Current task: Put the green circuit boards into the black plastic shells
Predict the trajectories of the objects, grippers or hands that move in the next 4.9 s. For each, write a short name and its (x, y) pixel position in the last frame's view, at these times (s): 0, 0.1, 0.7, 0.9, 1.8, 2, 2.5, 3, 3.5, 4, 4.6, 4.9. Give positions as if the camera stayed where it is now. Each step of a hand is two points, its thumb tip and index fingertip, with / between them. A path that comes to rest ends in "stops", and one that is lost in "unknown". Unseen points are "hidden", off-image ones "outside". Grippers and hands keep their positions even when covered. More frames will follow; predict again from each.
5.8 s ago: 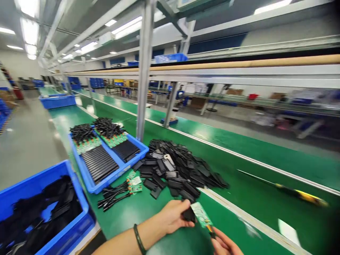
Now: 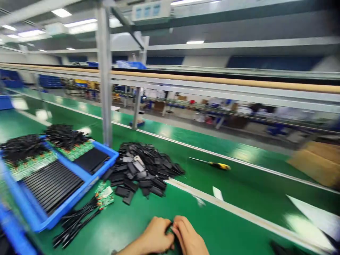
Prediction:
green circuit board with cables: (171, 229) (170, 225) (164, 205) (163, 202) (169, 205) hidden hidden hidden hidden hidden hidden hidden
black plastic shell: (171, 229) (169, 225) (163, 204) (162, 202) (168, 206) (170, 215) (174, 217) (175, 220) (203, 221) (214, 225) stops
black plastic cover: hidden hidden hidden (166, 171) (177, 208) (172, 215) (174, 217) (175, 220) (203, 221) (214, 225) stops
green circuit board with cables: hidden hidden hidden hidden hidden hidden hidden hidden (106, 198) (168, 206) (175, 207) (172, 208)
black plastic shell: hidden hidden hidden hidden hidden hidden hidden hidden hidden hidden (163, 205) (171, 209)
left hand: (176, 236)/(176, 239) (175, 230)/(176, 235) (173, 215)/(168, 203) (172, 208)/(168, 202) (179, 225)/(176, 209) (183, 232)/(179, 213) (182, 229)/(180, 210) (184, 239)/(178, 211) (100, 203)/(106, 196) (138, 206)/(144, 201) (167, 215)/(167, 201) (175, 215)/(172, 201)
right hand: (178, 231)/(175, 233) (179, 228)/(177, 231) (192, 186)/(190, 188) (168, 173)/(165, 172) (183, 201)/(182, 195) (180, 211)/(178, 206) (184, 208)/(178, 208) (178, 214)/(176, 209) (192, 223)/(194, 210) (173, 224)/(163, 211) (191, 221)/(184, 208) (188, 224)/(179, 210)

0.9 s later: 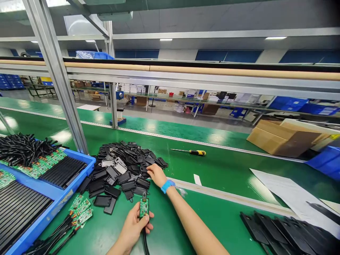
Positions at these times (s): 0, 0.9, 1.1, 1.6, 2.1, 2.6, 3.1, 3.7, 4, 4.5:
black plastic shell: (144, 206) (150, 209) (152, 218) (156, 219) (158, 222) (185, 214) (194, 216) stops
black plastic cover: (148, 170) (158, 210) (154, 219) (157, 220) (158, 222) (185, 214) (194, 216) stops
green circuit board with cables: hidden hidden hidden hidden hidden (77, 221) (148, 212) (153, 213) (151, 214) (148, 215)
black plastic shell: hidden hidden hidden hidden hidden hidden hidden (141, 213) (150, 215) (148, 215)
left hand: (151, 213)/(149, 205) (159, 231)/(157, 211) (162, 239)/(160, 215) (163, 234)/(162, 211) (166, 244)/(160, 211) (68, 230)/(77, 219) (113, 223)/(120, 214) (146, 223)/(146, 207) (153, 222)/(151, 205) (150, 208)/(151, 205)
right hand: (149, 172)/(147, 171) (162, 202)/(161, 196) (159, 214)/(159, 207) (164, 209)/(159, 209) (159, 216)/(158, 210) (174, 221)/(176, 205) (152, 233)/(144, 217) (169, 224)/(162, 211) (167, 227)/(158, 215) (162, 228)/(153, 219)

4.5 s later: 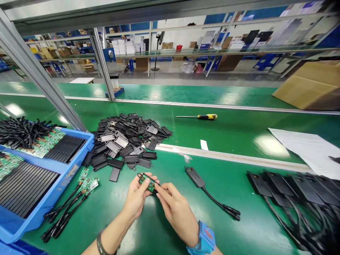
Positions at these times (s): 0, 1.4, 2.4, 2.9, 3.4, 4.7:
black plastic shell: (147, 183) (146, 189) (150, 189) (145, 178) (146, 179) (155, 190)
black plastic cover: hidden hidden hidden hidden (157, 152) (156, 191)
left hand: (149, 178)/(150, 174) (152, 184)/(152, 178) (155, 188)/(155, 183) (153, 185)/(149, 174) (152, 188)/(149, 177) (161, 199)/(160, 181)
right hand: (161, 194)/(152, 187) (154, 193)/(154, 196) (162, 179)/(161, 181) (163, 144)/(163, 143) (162, 146)/(163, 146) (161, 179)/(161, 187)

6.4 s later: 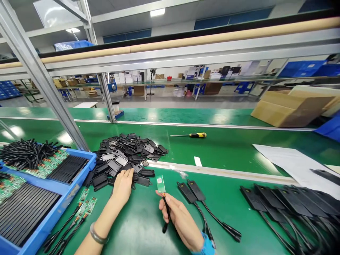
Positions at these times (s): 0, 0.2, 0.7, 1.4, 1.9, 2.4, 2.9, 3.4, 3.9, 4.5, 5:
green circuit board with cables: (160, 184) (158, 188) (147, 198) (144, 199) (144, 201) (144, 202) (149, 207) (149, 209) (149, 211) (147, 205) (145, 199)
black plastic shell: hidden (135, 176) (145, 198) (143, 199) (143, 200) (143, 201) (148, 206) (149, 208) (149, 211) (146, 205) (144, 199)
left hand: (129, 181)/(135, 172) (134, 184)/(139, 173) (148, 203)/(146, 188) (145, 193)/(145, 190) (145, 194)/(144, 190) (145, 196)/(143, 191) (155, 210)/(158, 210) (154, 213)/(159, 213) (154, 216)/(159, 215) (153, 203)/(153, 205) (153, 207)/(151, 197)
right hand: (165, 195)/(156, 196) (164, 200)/(157, 194) (163, 209)/(152, 199) (155, 212)/(151, 208) (150, 212)/(154, 221) (149, 210)/(155, 219) (157, 206)/(153, 205) (155, 208)/(153, 209) (155, 208)/(154, 211) (181, 169)/(180, 173) (154, 149)/(154, 145)

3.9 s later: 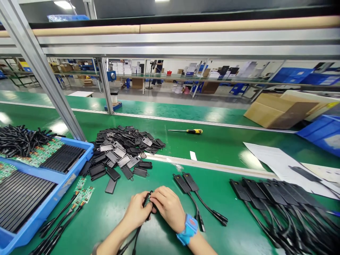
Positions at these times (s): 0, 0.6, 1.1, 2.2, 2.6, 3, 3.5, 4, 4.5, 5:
green circuit board with cables: (147, 199) (145, 193) (143, 189) (136, 185) (151, 193) hidden hidden hidden hidden hidden
black plastic shell: (147, 199) (145, 193) (143, 189) (136, 185) (151, 193) (154, 197) (154, 196) (174, 185) (179, 188) (179, 188)
black plastic cover: hidden hidden (153, 139) (156, 191) (161, 198) (155, 198) (154, 196) (174, 185) (179, 188) (179, 188)
green circuit board with cables: (88, 195) (88, 195) (88, 195) (88, 195) (88, 195) (88, 195) (88, 195) (88, 195) (86, 201) (153, 192)
black plastic shell: hidden hidden hidden hidden hidden hidden hidden hidden (110, 190) (124, 188)
left hand: (151, 204)/(156, 203) (151, 192)/(151, 194) (150, 195)/(148, 186) (147, 189)/(142, 182) (161, 208)/(157, 194) (164, 213)/(161, 198) (162, 207)/(157, 187) (154, 204)/(151, 184) (69, 224)/(73, 216) (111, 183)/(122, 177)
right hand: (153, 197)/(152, 200) (177, 162)/(177, 165) (152, 142)/(152, 138) (153, 198)/(151, 191) (165, 187)/(165, 187) (159, 188)/(160, 189) (158, 190)/(155, 188) (174, 189)/(173, 181) (156, 209)/(153, 199) (154, 204)/(145, 199)

